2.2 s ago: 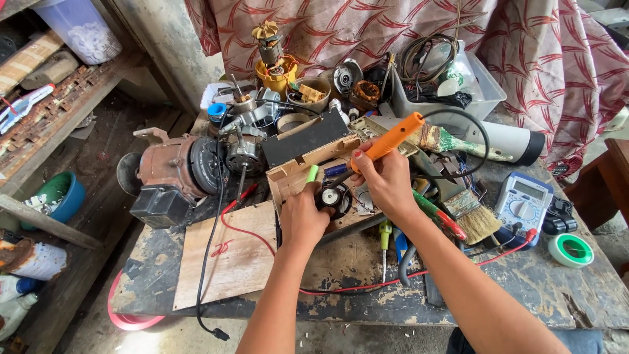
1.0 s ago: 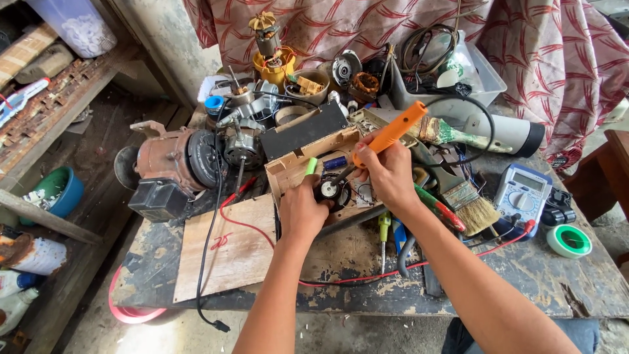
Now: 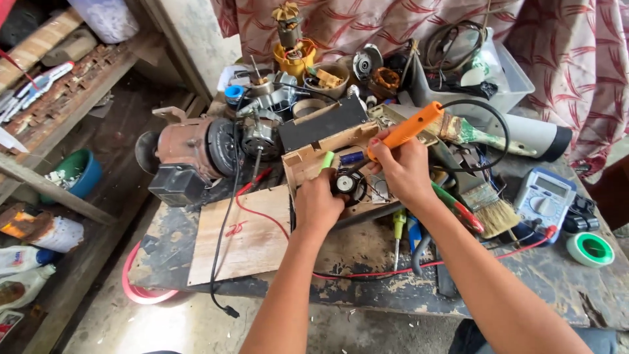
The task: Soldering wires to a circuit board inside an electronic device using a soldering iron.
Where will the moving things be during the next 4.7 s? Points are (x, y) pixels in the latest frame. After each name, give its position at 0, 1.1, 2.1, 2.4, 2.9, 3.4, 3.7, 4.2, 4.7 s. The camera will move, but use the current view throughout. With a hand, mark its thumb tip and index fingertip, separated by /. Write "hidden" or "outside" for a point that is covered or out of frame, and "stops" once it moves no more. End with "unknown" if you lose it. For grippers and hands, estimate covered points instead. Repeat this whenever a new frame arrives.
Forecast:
orange soldering iron: (399, 135) (407, 131) (399, 131) (406, 128) stops
right hand: (375, 141)/(375, 140) (381, 137)/(378, 137) (375, 138)/(374, 139) (380, 136)/(380, 136) stops

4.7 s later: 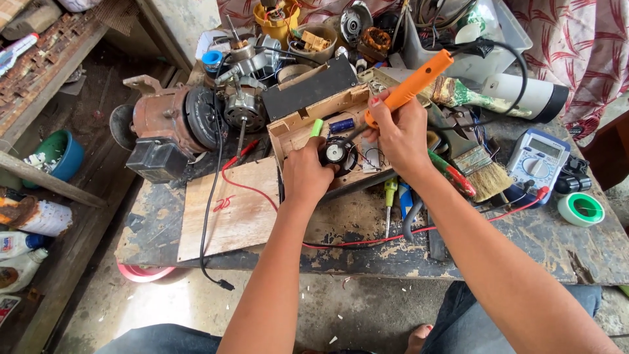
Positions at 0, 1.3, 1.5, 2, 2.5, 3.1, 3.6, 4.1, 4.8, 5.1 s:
orange soldering iron: (403, 92) (387, 97) (374, 107) (382, 99) (388, 100) (394, 99) (402, 100) (396, 98) stops
right hand: (376, 100)/(375, 102) (357, 106)/(360, 106) (339, 127)/(348, 111) (352, 119)/(351, 118) (355, 114)/(355, 113) (363, 109)/(362, 110) (368, 110)/(367, 109) (366, 115)/(365, 114) (371, 108)/(370, 109) (368, 110)/(368, 110)

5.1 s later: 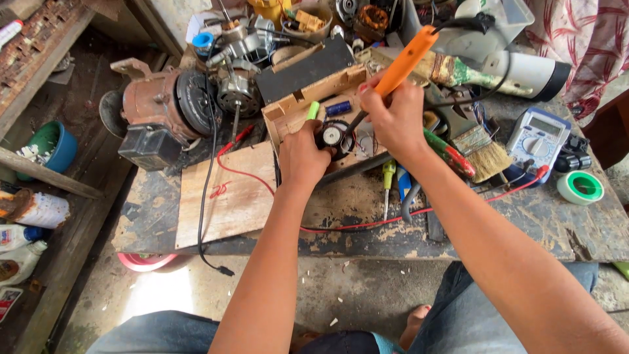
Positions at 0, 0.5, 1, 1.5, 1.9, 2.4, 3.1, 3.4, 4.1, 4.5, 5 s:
orange soldering iron: (395, 74) (380, 78) (392, 75) (383, 82) (388, 78) (383, 82) (384, 79) (379, 89) (390, 79) (390, 82) (383, 84)

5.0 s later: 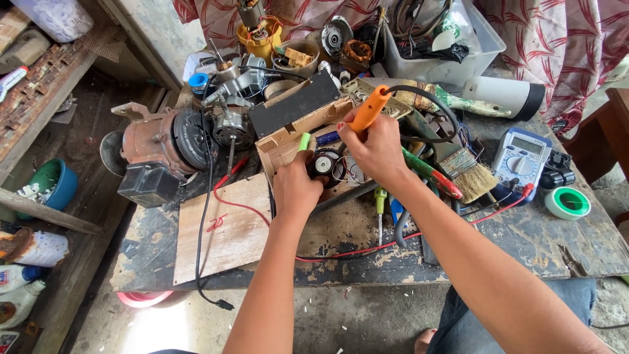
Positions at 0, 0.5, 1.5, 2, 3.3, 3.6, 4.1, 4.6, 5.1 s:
orange soldering iron: (366, 114) (370, 114) (371, 105) (355, 84) (348, 99) (342, 56) (346, 74) (350, 87) (350, 95)
open wooden speaker box: (319, 149) (320, 149) (318, 146) (320, 135) (319, 140) (311, 111) (313, 127) (313, 134) (316, 138)
left hand: (325, 180)/(310, 157) (326, 180)/(310, 155) (373, 204)/(325, 147) (355, 177)/(325, 139) (335, 165)/(321, 151) (321, 132)/(306, 131) (321, 147)/(309, 144) (313, 155)/(308, 158) (320, 159)/(313, 154)
right hand: (342, 125)/(343, 125) (345, 121)/(344, 122) (344, 119)/(343, 117) (335, 98)/(335, 95) (334, 114)/(333, 113) (322, 77)/(325, 78) (325, 92)/(331, 94) (332, 104)/(332, 99) (329, 115)/(333, 104)

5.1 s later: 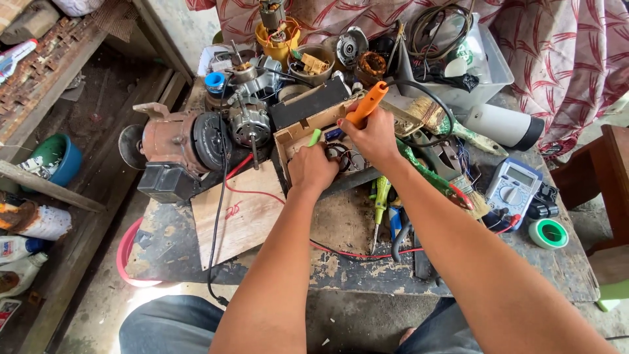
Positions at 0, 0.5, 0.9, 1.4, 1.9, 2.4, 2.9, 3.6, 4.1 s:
orange soldering iron: (366, 106) (365, 110) (367, 107) (365, 106) (369, 105) (382, 101) (379, 101) stops
right hand: (344, 123)/(349, 113) (345, 123)/(349, 112) (347, 119)/(350, 112) (345, 119)/(347, 112) (346, 118)/(348, 114) (364, 104)/(365, 107) (361, 105)/(367, 104) (353, 117)/(369, 98) (349, 121)/(364, 103)

